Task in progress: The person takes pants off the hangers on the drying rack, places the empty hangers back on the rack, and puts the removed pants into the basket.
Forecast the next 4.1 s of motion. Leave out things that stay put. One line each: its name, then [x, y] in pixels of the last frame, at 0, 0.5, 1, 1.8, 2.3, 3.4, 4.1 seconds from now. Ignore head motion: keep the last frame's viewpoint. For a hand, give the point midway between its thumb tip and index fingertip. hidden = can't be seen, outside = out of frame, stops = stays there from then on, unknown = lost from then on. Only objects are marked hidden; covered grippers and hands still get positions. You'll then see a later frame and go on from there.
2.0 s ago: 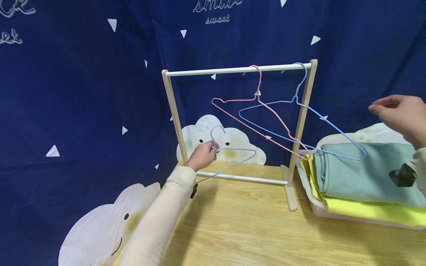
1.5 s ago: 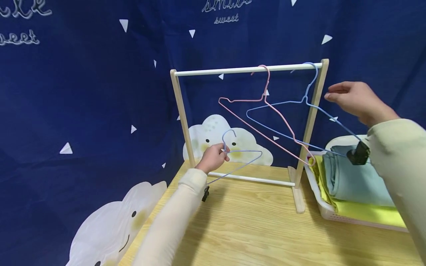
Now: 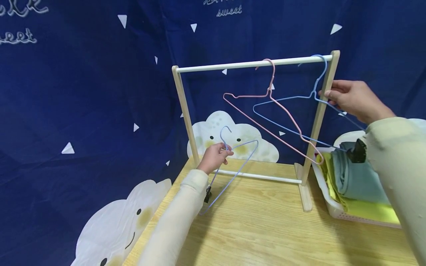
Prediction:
light blue wire hanger: [229, 162] [228, 159] [228, 159] [233, 163] [238, 163] [242, 151] [243, 134]
left hand: [232, 151] [228, 146] [228, 145] [240, 148] [242, 146] [239, 125] [239, 108]

